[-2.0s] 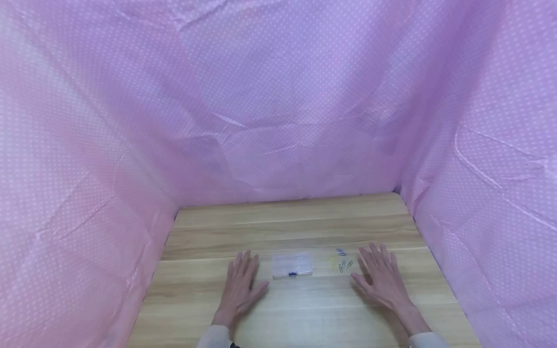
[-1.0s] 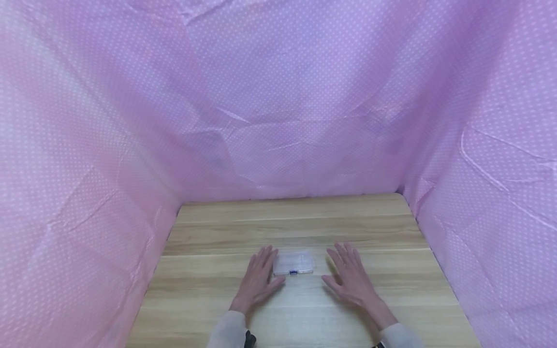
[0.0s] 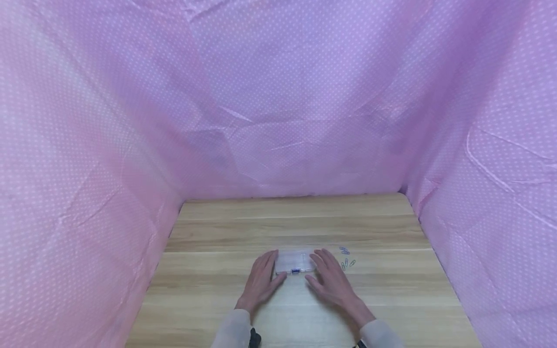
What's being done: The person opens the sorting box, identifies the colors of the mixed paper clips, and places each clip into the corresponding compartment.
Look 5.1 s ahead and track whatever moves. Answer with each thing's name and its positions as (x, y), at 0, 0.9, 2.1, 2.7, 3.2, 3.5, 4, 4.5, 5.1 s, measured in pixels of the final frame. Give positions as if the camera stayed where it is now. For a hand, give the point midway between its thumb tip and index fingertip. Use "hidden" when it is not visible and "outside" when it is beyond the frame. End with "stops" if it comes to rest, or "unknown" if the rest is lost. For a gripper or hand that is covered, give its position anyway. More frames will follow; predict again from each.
right hand: (308, 269) (299, 275) (295, 272) stops

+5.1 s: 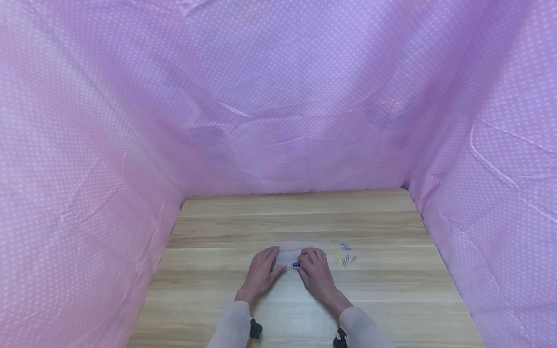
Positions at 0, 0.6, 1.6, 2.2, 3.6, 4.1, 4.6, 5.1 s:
right hand: (296, 269) (297, 268) (300, 264) (306, 263) (313, 251) stops

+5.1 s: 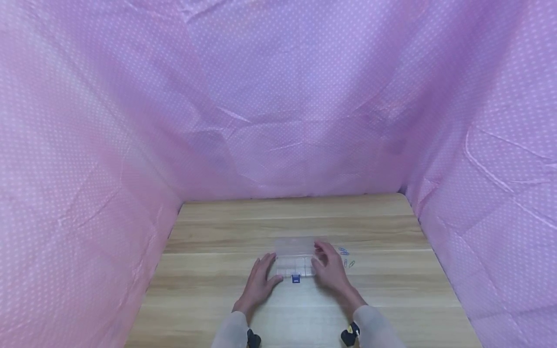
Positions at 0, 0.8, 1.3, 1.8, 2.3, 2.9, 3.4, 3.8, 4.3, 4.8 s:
right hand: (312, 253) (310, 257) (310, 259) (309, 263) (308, 264) (308, 262) (317, 261) (332, 263) (353, 264) (353, 266)

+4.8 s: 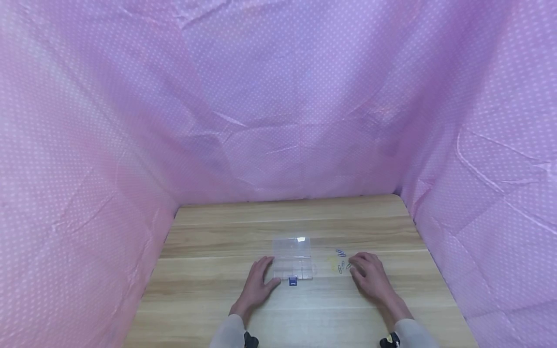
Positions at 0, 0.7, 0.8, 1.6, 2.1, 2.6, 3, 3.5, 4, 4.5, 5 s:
green paper clip: (349, 266) (348, 266) (348, 266) (348, 267) (349, 265) (339, 258) (327, 256) (313, 257) (306, 258) stops
right hand: (350, 267) (349, 270) (349, 271) (350, 272) (350, 269) (339, 262) (327, 261) (314, 262) (307, 263) stops

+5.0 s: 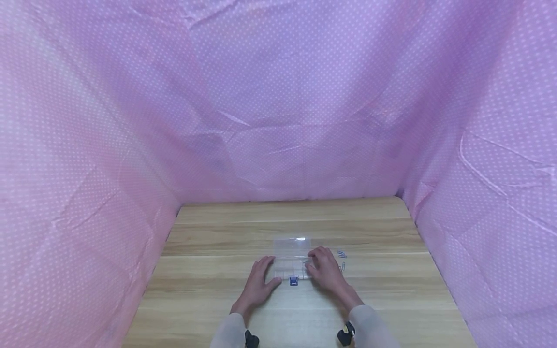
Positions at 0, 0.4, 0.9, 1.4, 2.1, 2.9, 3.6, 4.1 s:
right hand: (306, 264) (305, 265) (311, 265) (327, 269) (340, 272) stops

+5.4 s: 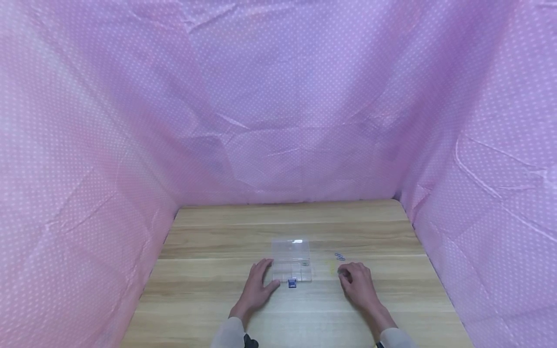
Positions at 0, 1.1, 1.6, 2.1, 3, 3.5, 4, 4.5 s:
green paper clip: (339, 271) (340, 271) (336, 266) (330, 263) (316, 259) (309, 259) (303, 260) (303, 260)
right hand: (339, 277) (339, 276) (336, 273) (329, 269) (316, 266) (309, 266) (304, 265) (303, 266)

